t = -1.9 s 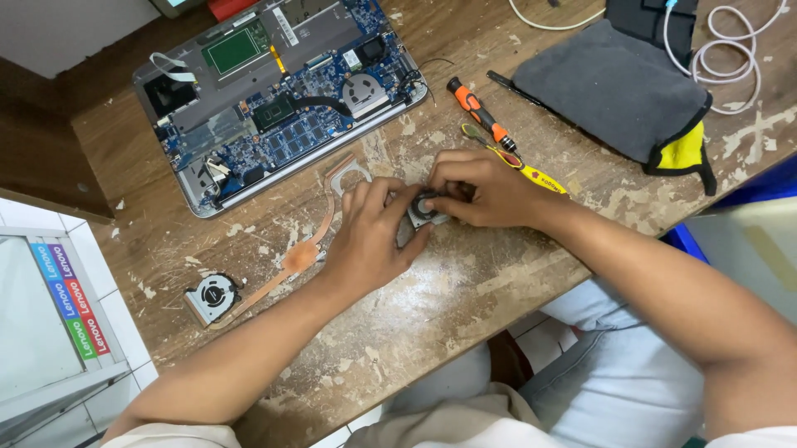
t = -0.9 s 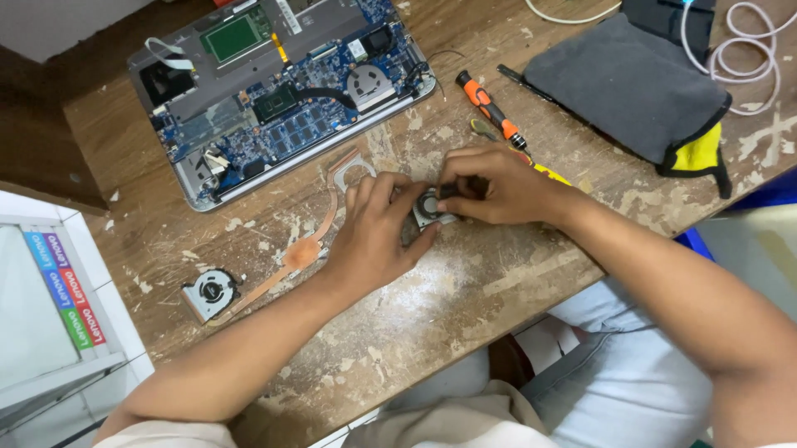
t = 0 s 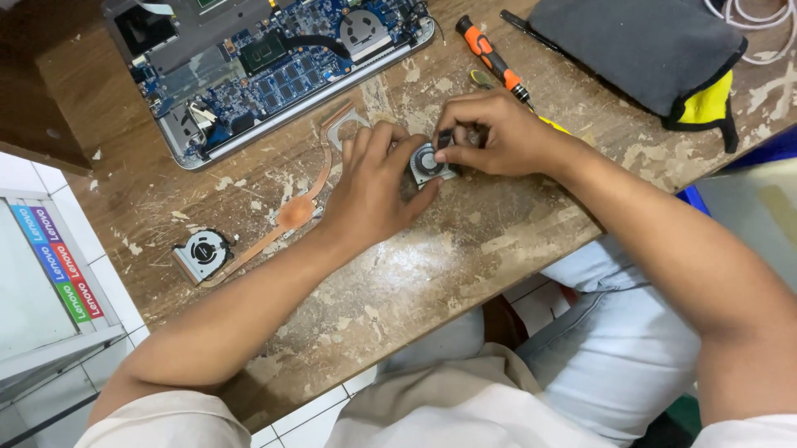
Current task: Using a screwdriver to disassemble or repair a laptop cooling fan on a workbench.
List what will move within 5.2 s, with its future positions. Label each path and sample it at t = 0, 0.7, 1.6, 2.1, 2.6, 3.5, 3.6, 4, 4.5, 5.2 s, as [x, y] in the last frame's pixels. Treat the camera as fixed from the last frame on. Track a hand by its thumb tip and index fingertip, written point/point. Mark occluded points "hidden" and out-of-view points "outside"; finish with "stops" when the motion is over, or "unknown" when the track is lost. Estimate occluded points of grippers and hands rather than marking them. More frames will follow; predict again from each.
small black tool: [445, 139] [442, 135] [446, 142] [443, 139] [442, 137] [452, 153] [451, 153] [443, 132] [446, 120] [446, 109]
right hand: [435, 155]/[443, 144] [430, 152]/[442, 140] [432, 151]/[435, 142] [430, 147]/[434, 141] [430, 149]/[432, 143] [441, 171]/[450, 162] [439, 168]/[450, 159] [432, 143]/[435, 137] [433, 131]/[435, 126] [433, 119]/[429, 111]

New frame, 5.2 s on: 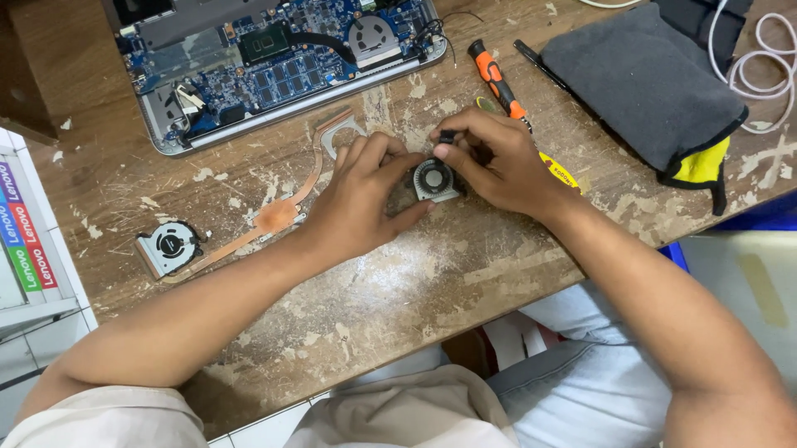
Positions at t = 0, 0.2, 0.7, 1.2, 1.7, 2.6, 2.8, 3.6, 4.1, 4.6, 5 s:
small black tool: [447, 137] [448, 136] [445, 155] [441, 160] [437, 164] [441, 161] [441, 150] [438, 166] [438, 167] [442, 150] [441, 153]
right hand: [433, 145]/[430, 135] [435, 143]/[433, 136] [426, 158]/[428, 156] [426, 165]/[421, 165] [420, 165]/[415, 165] [422, 165]/[417, 162] [424, 157]/[419, 153] [416, 171]/[421, 165] [415, 173]/[418, 170] [426, 157]/[423, 152] [424, 159]/[420, 156]

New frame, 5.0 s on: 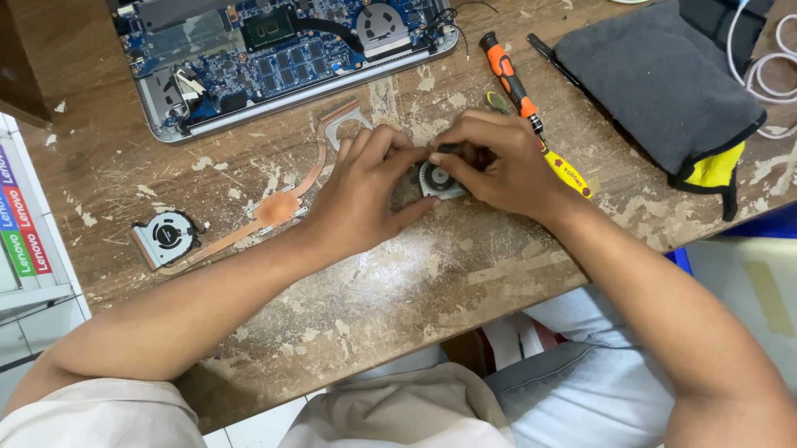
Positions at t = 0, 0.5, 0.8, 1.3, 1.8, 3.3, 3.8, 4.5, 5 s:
small black tool: [450, 149] [445, 173] [445, 177] [444, 183] [444, 186] [449, 170] [447, 159] [447, 170] [447, 162]
right hand: [432, 155]/[428, 152] [427, 185]/[421, 178] [426, 186]/[416, 179] [429, 191]/[416, 186] [428, 193]/[415, 188] [432, 178]/[431, 175] [427, 165]/[426, 161] [426, 184]/[428, 179] [427, 174]/[429, 169]

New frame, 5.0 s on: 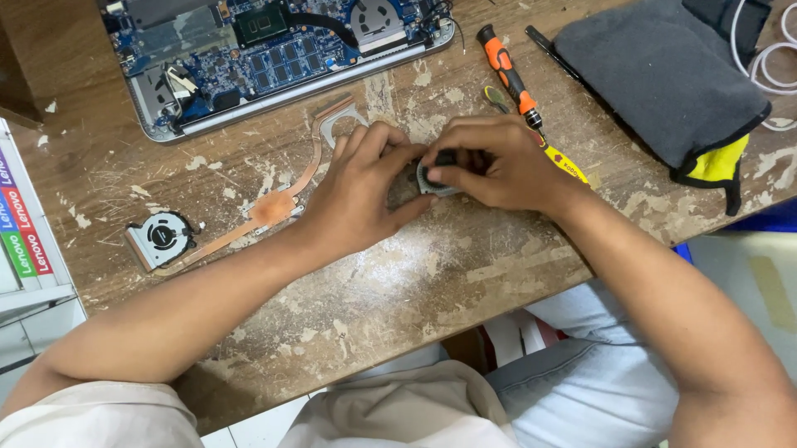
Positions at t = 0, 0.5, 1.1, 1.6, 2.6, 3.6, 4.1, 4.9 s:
small black tool: [445, 158] [447, 147] [447, 141] [446, 143] [448, 143] [443, 155] [444, 158] [446, 137]
right hand: [424, 170]/[427, 165] [427, 156]/[423, 154] [426, 155]/[424, 149] [429, 154]/[422, 150] [428, 154]/[426, 150] [422, 167]/[423, 163] [424, 170]/[425, 163] [429, 151]/[426, 149]

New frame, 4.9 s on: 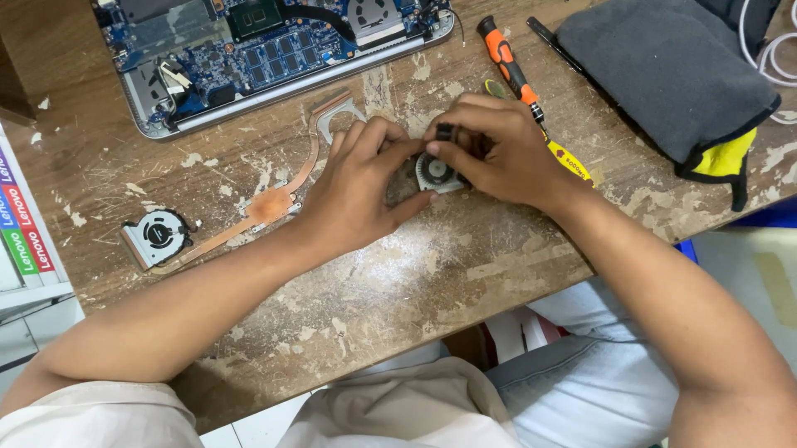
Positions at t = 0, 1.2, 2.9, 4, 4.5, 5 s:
small black tool: [445, 132] [442, 152] [452, 156] [444, 149] [444, 172] [440, 152]
left hand: [429, 198]/[419, 151] [429, 198]/[420, 150] outside [430, 202]/[446, 123] [426, 200]/[432, 122] [430, 198]/[435, 125]
right hand: [427, 147]/[424, 144] [423, 164]/[422, 160] [432, 169]/[430, 167] [426, 161]/[422, 158] [421, 181]/[414, 174] [424, 163]/[416, 159]

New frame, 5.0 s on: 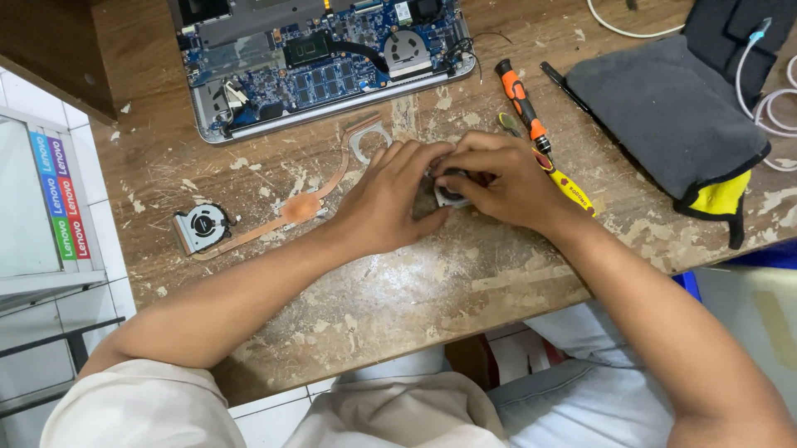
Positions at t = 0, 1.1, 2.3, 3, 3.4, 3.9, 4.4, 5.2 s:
left hand: [443, 214]/[452, 150] [446, 212]/[448, 159] [444, 214]/[449, 156] [443, 212]/[447, 156] [444, 212]/[448, 156] [442, 212]/[446, 160] [443, 210]/[446, 160] [440, 212]/[447, 167]

